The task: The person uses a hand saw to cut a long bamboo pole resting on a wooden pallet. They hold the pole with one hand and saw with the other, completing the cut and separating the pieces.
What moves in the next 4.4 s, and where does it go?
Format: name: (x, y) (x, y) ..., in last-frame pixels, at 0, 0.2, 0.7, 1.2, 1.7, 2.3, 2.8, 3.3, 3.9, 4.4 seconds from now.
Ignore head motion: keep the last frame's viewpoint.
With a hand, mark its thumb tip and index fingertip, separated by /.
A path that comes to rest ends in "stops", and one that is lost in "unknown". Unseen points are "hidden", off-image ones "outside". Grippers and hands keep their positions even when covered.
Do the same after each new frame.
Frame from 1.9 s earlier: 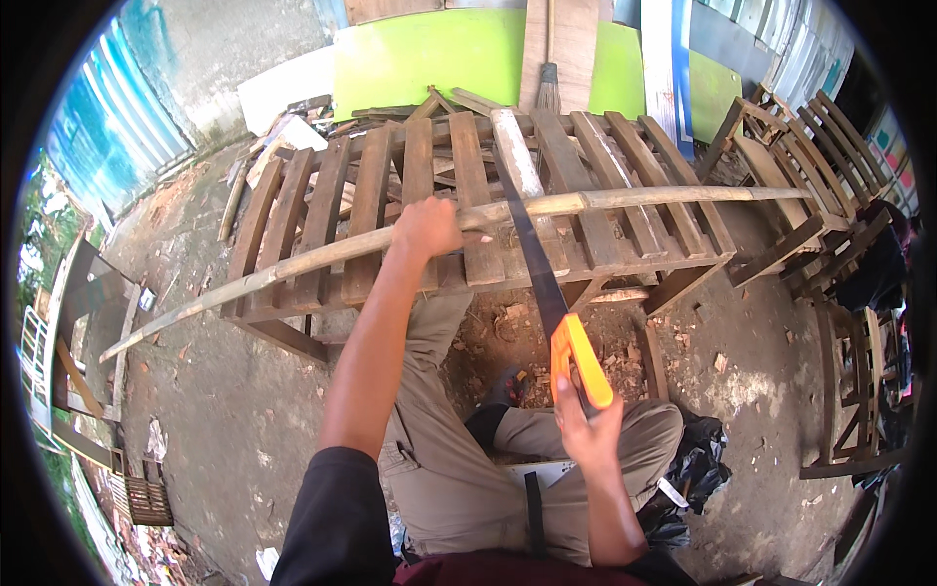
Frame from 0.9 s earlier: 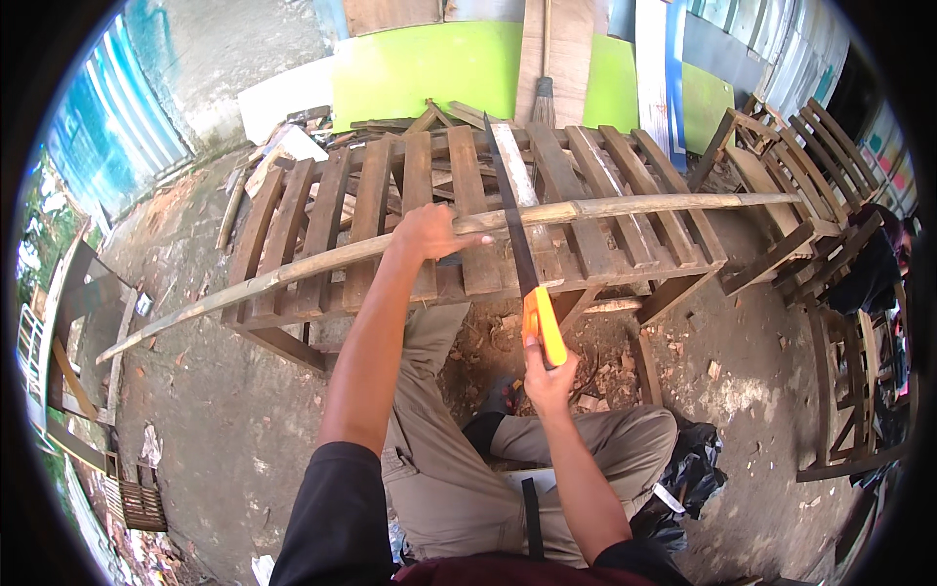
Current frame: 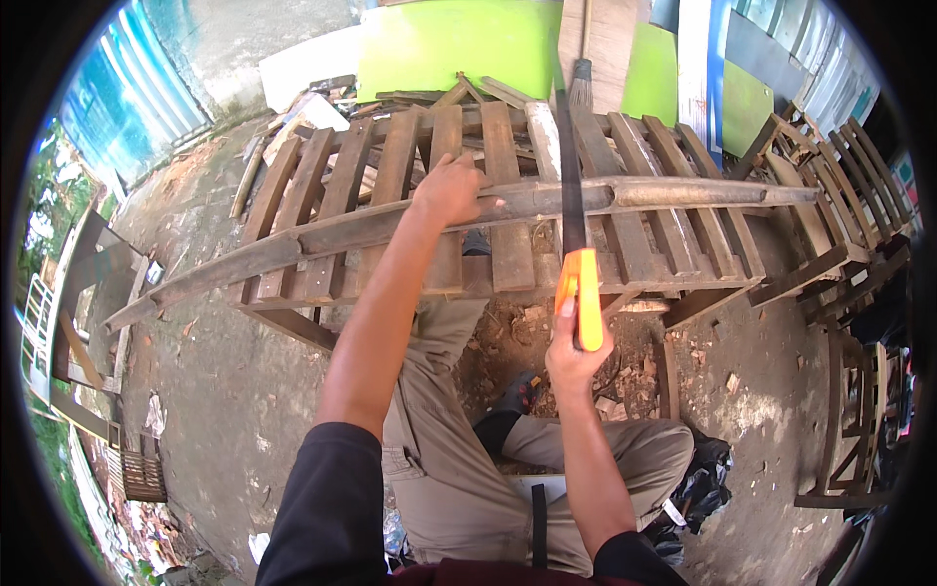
long split bamboo pole: (498, 204) (503, 200) (508, 200) (513, 223) (507, 218) (510, 220) (522, 231) stops
hand saw with orange handle: (574, 227) (600, 216) (564, 261) (584, 338) (575, 274) (564, 284) (578, 377) (572, 296) (580, 377) (566, 315)
left hand: (500, 206)/(480, 189) (498, 201)/(473, 187) (500, 201)/(478, 193) (519, 251)/(474, 224) (517, 248)/(477, 223) (514, 251)/(477, 213) (515, 262)/(477, 220) (513, 263)/(477, 222) (496, 250)/(478, 213) (493, 251)/(478, 214)
right hand: (563, 300)/(562, 304) (594, 307)/(588, 309) (588, 360)/(577, 357) (601, 446)/(596, 441) (589, 350)/(585, 352) (571, 362)/(570, 367) (566, 459)/(567, 461) (575, 378)/(574, 388) (579, 466)/(578, 470) (558, 392)/(559, 392)

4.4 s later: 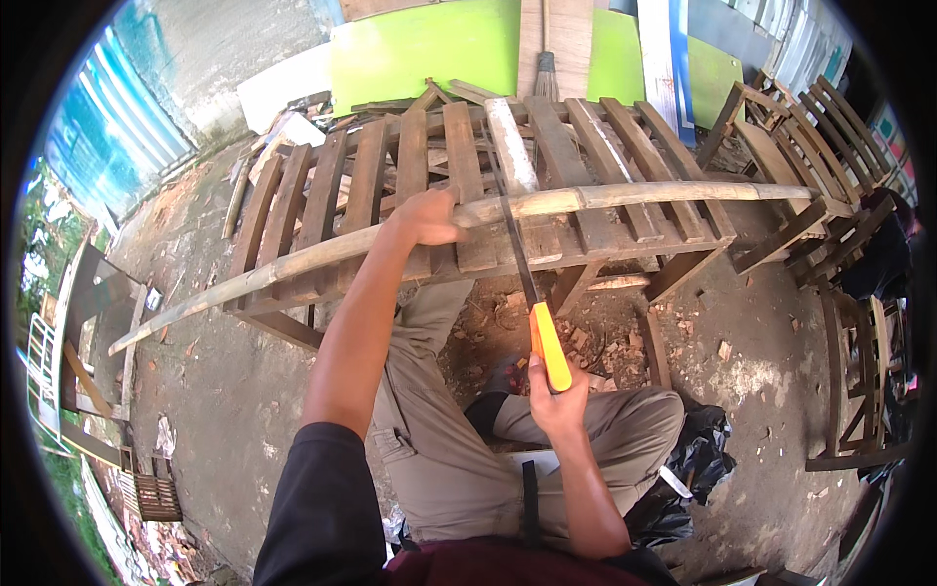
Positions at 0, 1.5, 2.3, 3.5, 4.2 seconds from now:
long split bamboo pole: (483, 212) (482, 230) (452, 216) (541, 325) (504, 374)
hand saw with orange handle: (529, 287) (551, 351) (595, 296) (715, 376) (672, 359)
left hand: (461, 238)/(446, 207) (459, 211)/(436, 226) (411, 196)/(395, 217) (443, 327)/(429, 339) (471, 355)/(454, 371)
right hand: (529, 359)/(530, 361) (553, 436)/(555, 438) (582, 404)/(584, 405) (702, 374)/(703, 388) (577, 362)/(573, 336)

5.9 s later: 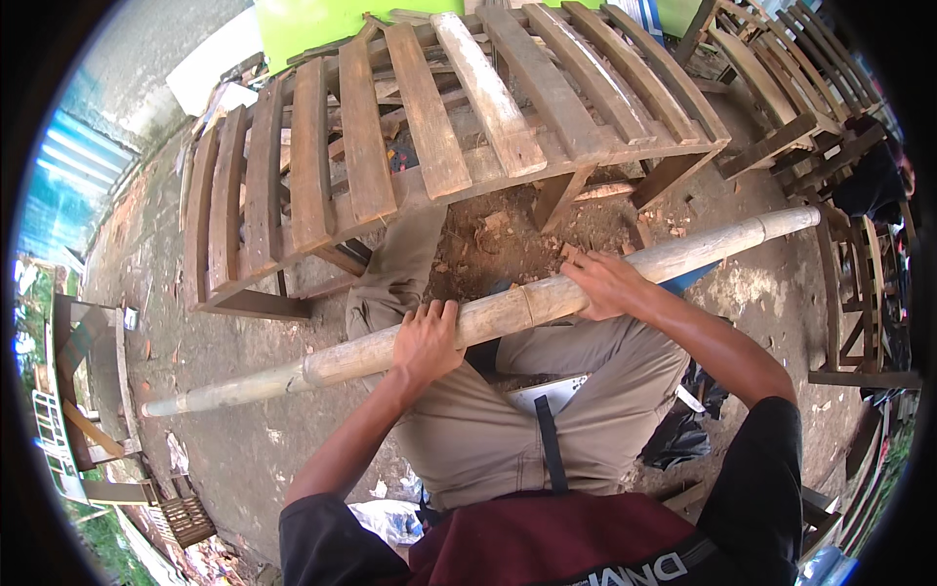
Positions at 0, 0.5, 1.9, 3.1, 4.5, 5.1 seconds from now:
long split bamboo pole: (498, 315) (507, 303) (493, 317) (424, 128) (467, 98) (443, 127)
left hand: (460, 340)/(450, 312) (463, 334)/(453, 306) (461, 362)/(433, 318) (365, 197)/(356, 122) (387, 173)/(344, 124) (424, 171)/(384, 125)
right hand: (585, 308)/(571, 270) (602, 292)/(582, 255) (575, 316)/(555, 278) (532, 127)/(515, 61) (549, 121)/(544, 45) (527, 118)/(543, 77)

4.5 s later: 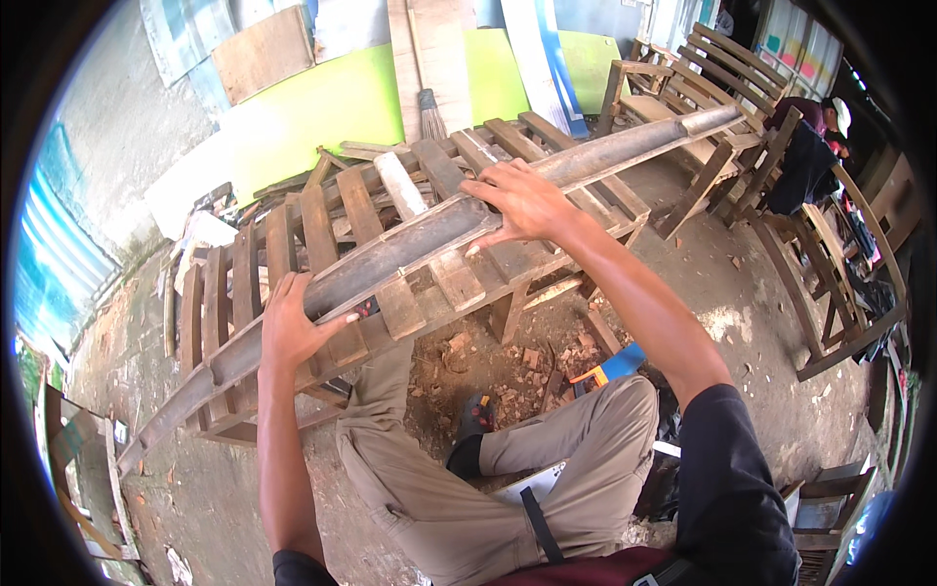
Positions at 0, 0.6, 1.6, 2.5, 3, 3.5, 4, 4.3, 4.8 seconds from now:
long split bamboo pole: (407, 246) (393, 270) (423, 261) (379, 259) (398, 264) (426, 264) (416, 275) (384, 293) (391, 301)
hand saw with orange handle: (615, 366) (615, 366) (615, 366) (615, 366) (615, 366) (619, 366) (612, 373) (595, 371) (604, 373)
left hand: (352, 320)/(311, 278) (383, 312)/(344, 273) (391, 306)/(347, 275) (389, 263)/(336, 285) (392, 282)/(349, 269) (392, 302)/(352, 275) (393, 308)/(349, 280) (390, 314)/(343, 291) (413, 314)/(363, 287)
right hand: (478, 253)/(464, 182) (462, 249)/(471, 206) (572, 351)/(580, 352) (565, 362)/(570, 364) (563, 371)/(571, 370) (557, 385)/(568, 379) (558, 394)/(572, 381) (538, 388)/(564, 365) (545, 388)/(555, 363)

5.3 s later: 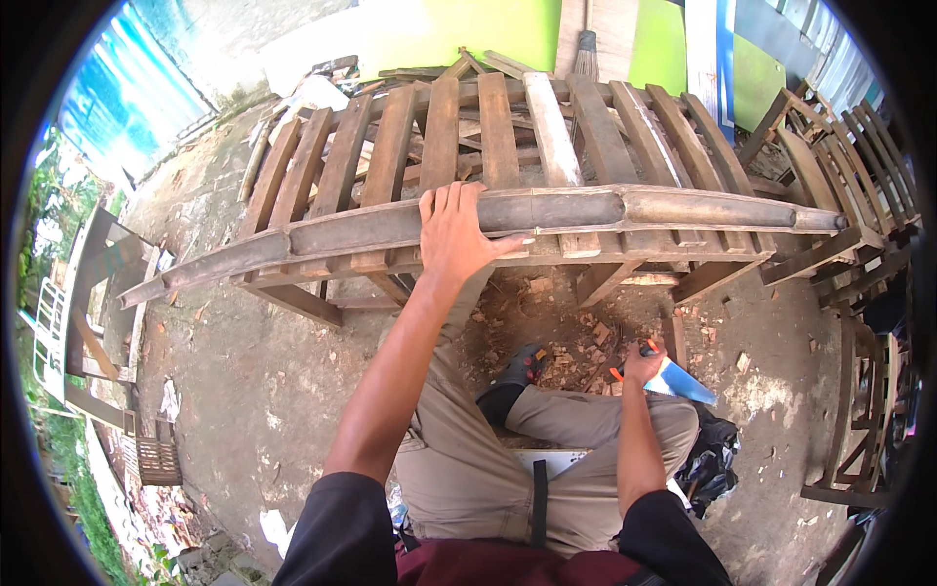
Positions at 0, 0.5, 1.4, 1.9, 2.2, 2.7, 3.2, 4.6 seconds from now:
hand saw with orange handle: (669, 378) (715, 368) (569, 334) (588, 306) (559, 315) (556, 314) (540, 327) (576, 340)
left hand: (521, 239)/(482, 189) (509, 202)/(472, 187) (490, 179)/(475, 194) (486, 175)/(475, 186) (487, 178)/(474, 190) (487, 178)/(476, 189) (490, 176)/(475, 183) (508, 225)/(476, 191)
right hand: (637, 342)/(661, 342) (681, 436)/(677, 432) (570, 419)/(587, 388) (610, 372)/(611, 354) (558, 394)/(557, 394) (557, 390)/(555, 404) (507, 395)/(517, 413) (568, 426)/(571, 426)

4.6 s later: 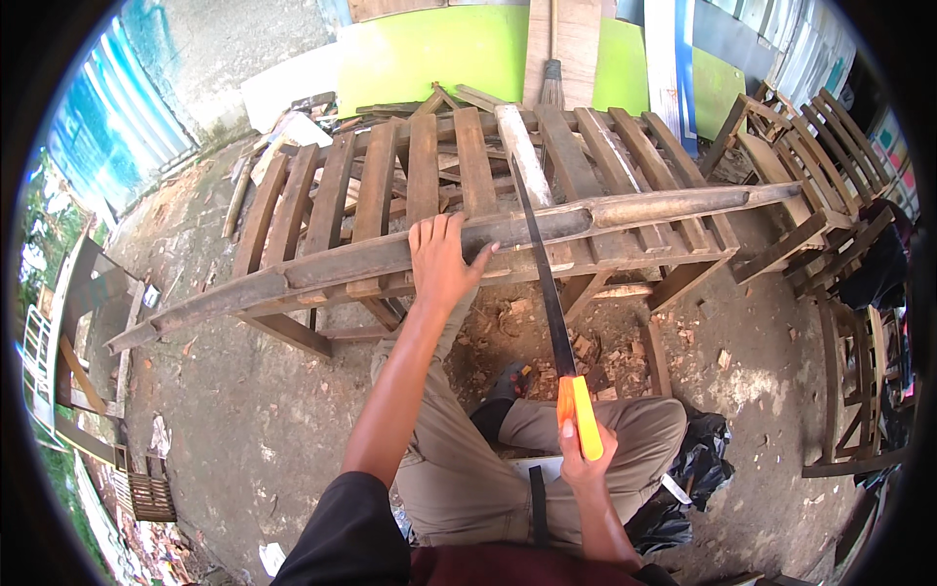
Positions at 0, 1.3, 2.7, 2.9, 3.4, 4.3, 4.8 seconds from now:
long split bamboo pole: (488, 233) (490, 231) (521, 212) (563, 209) (563, 209) (563, 209) (488, 230)
hand saw with orange handle: (561, 344) (547, 328) (647, 361) (633, 356) (617, 356) stops
machete with wooden handle: (675, 489) (675, 489) (675, 489) (675, 489) (683, 475) (690, 491) (599, 321)
left hand: (492, 246)/(462, 216) (488, 221)/(461, 221) (489, 255)/(468, 211) (524, 284)/(507, 243) (621, 393)/(622, 381) (494, 257)/(490, 242) (479, 208)/(460, 222)
right hand: (561, 424)/(564, 425) (557, 393)/(556, 398) (606, 353)/(616, 363) (583, 353)/(599, 355) (681, 432)/(668, 440) (700, 471)/(692, 473) (579, 376)/(567, 368)

